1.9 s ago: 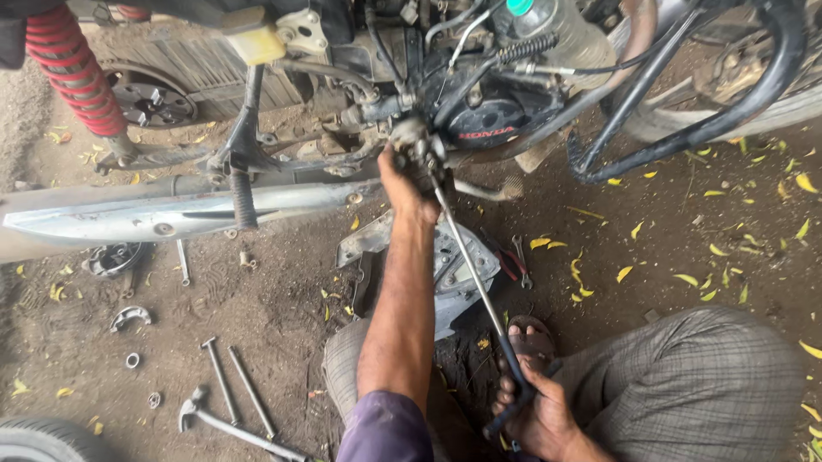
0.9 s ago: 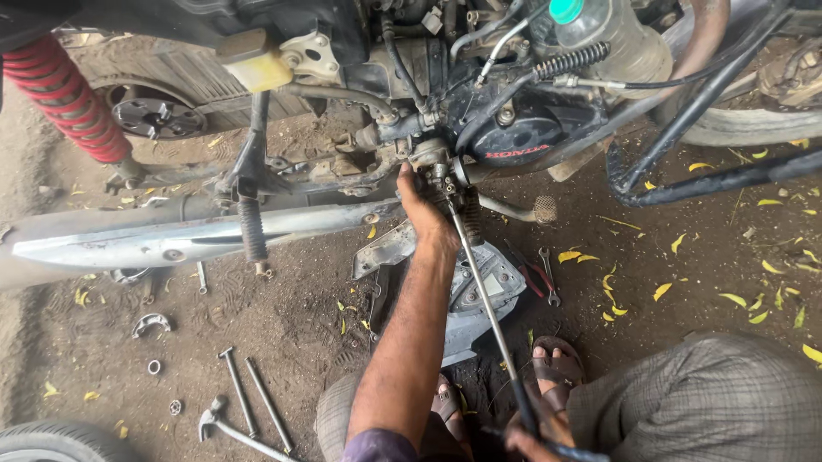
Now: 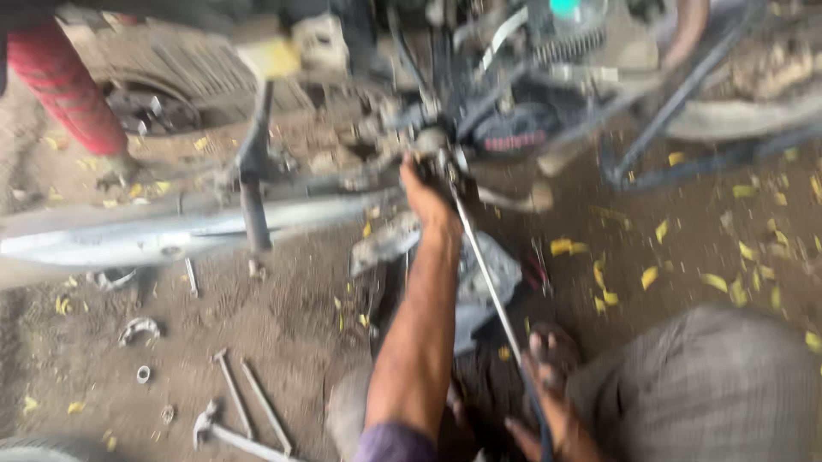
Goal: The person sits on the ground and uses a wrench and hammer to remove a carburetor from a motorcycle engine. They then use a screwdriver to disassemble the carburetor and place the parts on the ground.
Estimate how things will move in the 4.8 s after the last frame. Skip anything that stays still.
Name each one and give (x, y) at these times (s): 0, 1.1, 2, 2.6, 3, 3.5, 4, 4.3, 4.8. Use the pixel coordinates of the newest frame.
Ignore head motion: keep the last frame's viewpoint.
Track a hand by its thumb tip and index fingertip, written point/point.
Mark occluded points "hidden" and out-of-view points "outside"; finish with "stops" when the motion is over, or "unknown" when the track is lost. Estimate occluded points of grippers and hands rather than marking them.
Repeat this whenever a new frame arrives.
metal carburetor body: (434, 153) (327, 222) (328, 219) (323, 223) (321, 219) (330, 221) (311, 196) (311, 193) (333, 211)
T-handle socket wrench: (501, 314) (421, 323) (413, 312) (411, 315) (405, 314) (404, 324) (445, 354) (466, 359) (437, 377)
left hand: (406, 166)/(434, 159) (317, 235)/(301, 227) (326, 241)/(297, 226) (315, 241)/(293, 225) (313, 238)/(292, 220) (320, 239)/(300, 222) (304, 221)/(279, 190) (302, 224)/(280, 188) (321, 242)/(306, 200)
right hand: (505, 434)/(527, 364) (470, 372)/(470, 363) (448, 366)/(457, 361) (439, 364)/(453, 362) (440, 364)/(446, 359) (437, 351)/(432, 349) (449, 363)/(452, 360) (464, 364)/(472, 359) (392, 290)/(399, 261)

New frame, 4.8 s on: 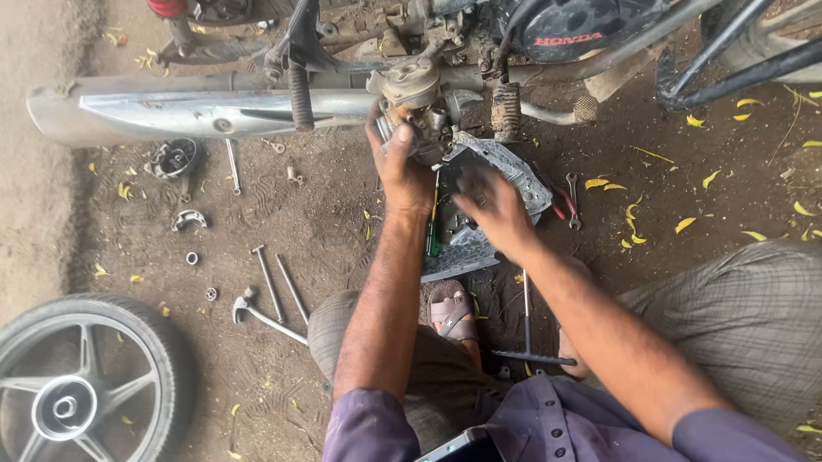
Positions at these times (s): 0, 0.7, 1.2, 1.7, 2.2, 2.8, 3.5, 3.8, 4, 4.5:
metal carburetor body: (414, 108) (419, 139) (410, 132) (350, 101) (394, 117) (441, 157) (450, 168) (407, 84) (379, 74) (393, 67)
metal carburetor float bowl: hidden (448, 164) (447, 174) (475, 177) (474, 210) (459, 180) stops
cream plastic carburetor float: hidden hidden hidden (396, 126) (432, 143) (460, 173) (474, 188) (442, 104) (416, 92) (427, 87)
left hand: (405, 135)/(382, 100) (444, 166)/(380, 122) (423, 134)/(376, 119) (335, 100)/(308, 86) (364, 110)/(379, 93) (402, 135)/(444, 120) (423, 137)/(439, 115) (376, 61)/(397, 53) (347, 52)/(365, 39) (368, 47)/(380, 48)
right hand: (458, 205)/(466, 176) (429, 191)/(432, 159) (432, 195)/(434, 151) (473, 196)/(476, 151) (475, 229)/(479, 190) (519, 174)/(515, 157) (512, 176)/(503, 165) (497, 164)/(497, 158) (474, 170)/(467, 153) (449, 158)/(440, 145)

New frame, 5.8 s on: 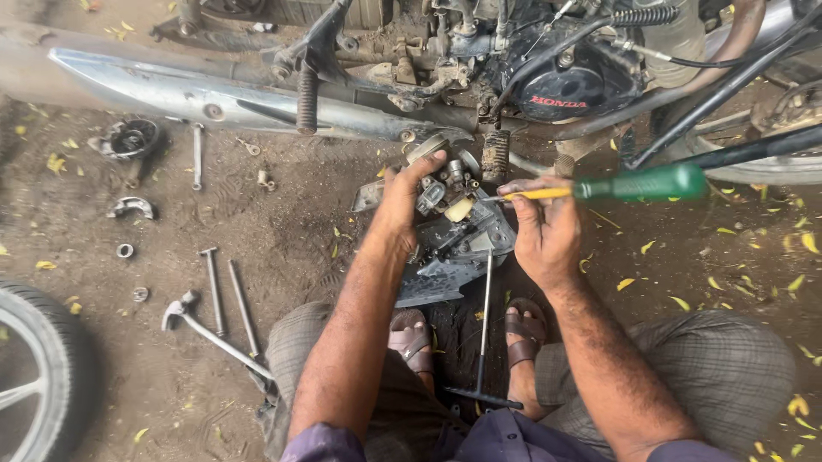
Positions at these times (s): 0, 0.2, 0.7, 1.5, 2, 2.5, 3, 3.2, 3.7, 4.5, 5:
metal carburetor body: (443, 178) (441, 178) (444, 180) (414, 180) (414, 190) (411, 192) (406, 188) (412, 184) (363, 133) (353, 136) (361, 134)
green-handled screwdriver: (591, 190) (572, 194) (582, 210) (495, 153) (499, 148) (490, 162) (496, 158) (495, 157) (432, 197) (420, 201) (418, 203)
cream plastic carburetor float: (459, 209) (456, 212) (460, 211) (431, 190) (429, 204) (426, 207) (418, 201) (424, 199) (384, 142) (376, 151) (383, 148)
left hand: (437, 156)/(393, 170) (437, 156)/(413, 167) (440, 158)/(405, 168) (386, 149)/(439, 168) (386, 159)/(440, 179) (385, 164)/(440, 185) (376, 156)/(432, 176) (383, 149)/(435, 168) (326, 98)/(381, 117) (313, 108)/(363, 124) (328, 103)/(371, 121)
right hand: (519, 196)/(527, 186) (510, 194)/(521, 184) (511, 202)/(521, 190) (475, 206)/(476, 199) (462, 202)/(474, 189) (460, 205)/(470, 191) (462, 205)/(473, 190) (459, 204)/(469, 183) (428, 228)/(428, 224) (413, 225)/(419, 219) (410, 227)/(418, 225)

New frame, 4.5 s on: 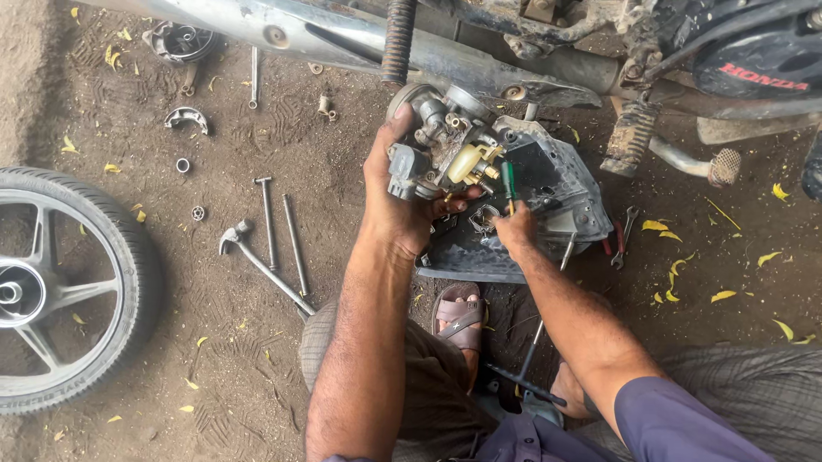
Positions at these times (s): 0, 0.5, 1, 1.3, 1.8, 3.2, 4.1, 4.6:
metal carburetor body: (442, 144) (453, 141) (459, 142) (458, 153) (452, 194) (453, 274) (468, 275) (509, 306)
green-handled screwdriver: (509, 193) (508, 193) (506, 191) (510, 203) (575, 202) (659, 322) (620, 361) (603, 358)
cream plastic carburetor float: (467, 164) (479, 160) (485, 161) (480, 171) hidden hidden hidden hidden
left hand: (398, 110)/(457, 126) (417, 103)/(467, 122) (431, 106)/(472, 125) (433, 115)/(465, 127) (440, 168)/(435, 187) (457, 288)/(429, 231) (490, 306)/(431, 234) (504, 330)/(477, 263)
right hand: (497, 219)/(505, 212) (493, 219)/(502, 217) (490, 217)/(498, 217) (498, 224)/(499, 232) (542, 219)/(540, 225) (615, 260)/(599, 251) (581, 310)/(572, 298) (538, 327)/(540, 297)

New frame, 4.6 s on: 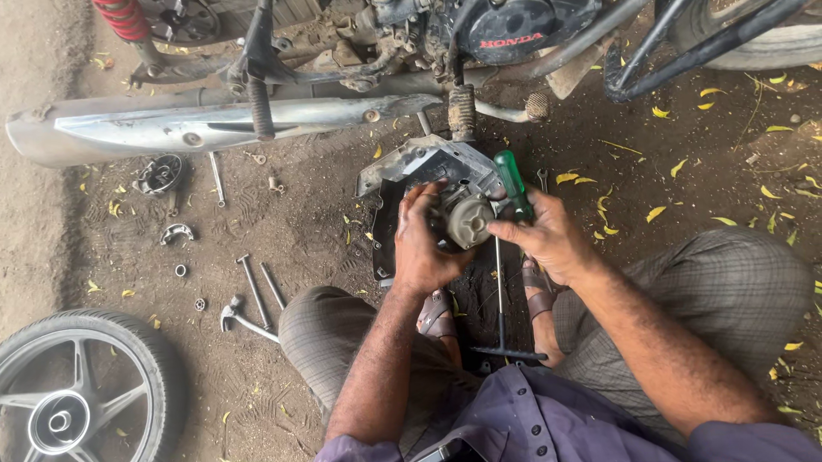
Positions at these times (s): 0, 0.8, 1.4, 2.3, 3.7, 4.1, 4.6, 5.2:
metal carburetor body: (467, 218) (493, 217) (503, 141) (456, 191) (504, 217) (510, 213) (549, 146) (543, 239)
green-handled screwdriver: (521, 212) (525, 201) (540, 179) (511, 375) stops
steel claw hammer: (253, 327) (253, 327) (253, 327) (253, 327) (262, 259) (269, 260) (221, 292) (494, 216)
left hand: (471, 244)/(431, 186) (485, 253)/(471, 179) (465, 174)/(451, 135) (446, 170)/(441, 170) (325, 275)/(319, 284) (321, 269)/(324, 281) (294, 344)/(288, 334) (450, 325)/(450, 313)
right hand: (493, 228)/(492, 206) (511, 231)/(510, 202) (543, 154)/(529, 153) (512, 202)/(481, 212) (515, 198)/(497, 199) (528, 197)/(506, 193) (576, 141)/(540, 126) (562, 256)/(553, 236)

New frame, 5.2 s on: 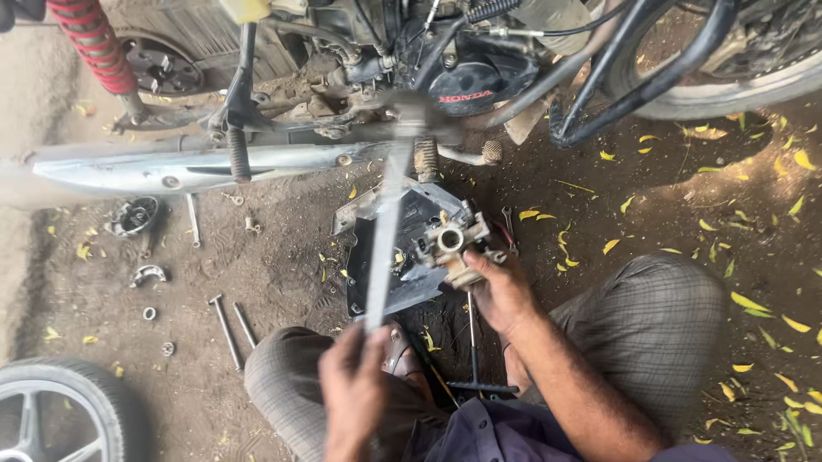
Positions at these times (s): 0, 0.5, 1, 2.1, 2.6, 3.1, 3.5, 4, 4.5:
metal carburetor body: (456, 248) (483, 234) (482, 235) (504, 256) (511, 248) (455, 260) (458, 266) (482, 259) (496, 255)
steel claw hammer: (388, 225) (521, 222) (549, 230) (615, 211) (635, 289) (569, 270) (539, 269) (560, 272) (602, 271)
left hand: (383, 333)/(385, 324) (488, 322)/(474, 310) (497, 326)/(482, 309) (535, 309)/(505, 253) (521, 293)/(482, 245) (475, 291)/(430, 241) (478, 301)/(441, 249) (517, 291)/(421, 243) (526, 278)/(460, 231)
right hand: (471, 259)/(465, 245) (506, 246)/(500, 237) (509, 248)/(510, 248) (556, 246)/(525, 235) (551, 274)/(535, 244) (518, 247)/(508, 214) (487, 266)/(481, 232) (511, 251)/(496, 248) (536, 247)/(532, 240)

